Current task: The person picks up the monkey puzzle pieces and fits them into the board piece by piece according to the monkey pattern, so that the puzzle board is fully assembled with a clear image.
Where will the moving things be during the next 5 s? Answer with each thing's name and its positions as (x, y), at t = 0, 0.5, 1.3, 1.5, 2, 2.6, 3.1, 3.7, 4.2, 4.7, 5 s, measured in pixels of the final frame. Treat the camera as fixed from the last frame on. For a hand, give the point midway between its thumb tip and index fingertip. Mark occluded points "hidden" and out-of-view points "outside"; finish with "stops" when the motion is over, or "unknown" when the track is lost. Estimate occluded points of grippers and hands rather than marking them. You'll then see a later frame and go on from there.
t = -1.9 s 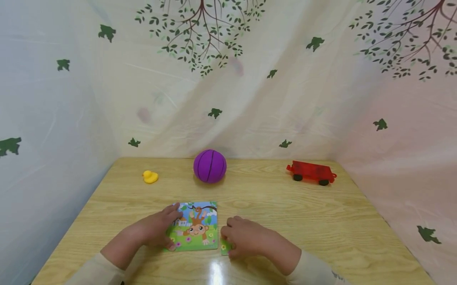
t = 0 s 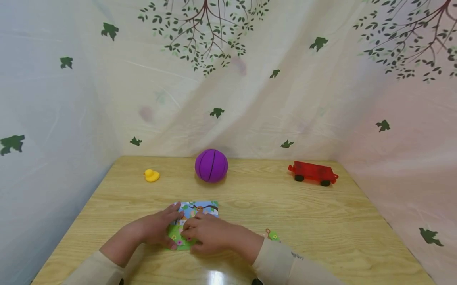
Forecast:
monkey face puzzle piece: hidden hidden hidden hidden (249, 240) (247, 237) (241, 235) (222, 228) (193, 231) stops
right hand: (186, 243) (187, 244) (194, 239) (208, 231) (248, 238) (249, 240) (243, 236) (221, 229) (197, 233) (192, 235) (192, 236)

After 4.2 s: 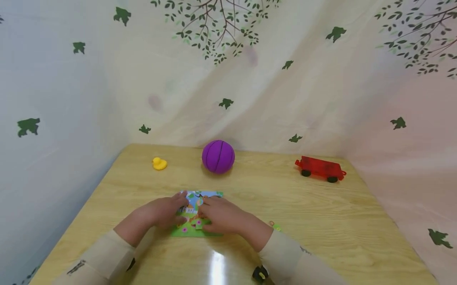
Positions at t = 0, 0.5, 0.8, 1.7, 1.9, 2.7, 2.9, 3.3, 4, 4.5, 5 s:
green puzzle piece with monkey ear: (275, 227) (275, 227) (275, 227) (275, 227) (275, 227) (277, 229) (275, 229) (264, 228) (222, 218) (214, 217) (211, 219)
right hand: (203, 222) (199, 224) (198, 225) (198, 235) (202, 243) (274, 233) (273, 235) (261, 233) (220, 224) (210, 224) (205, 222)

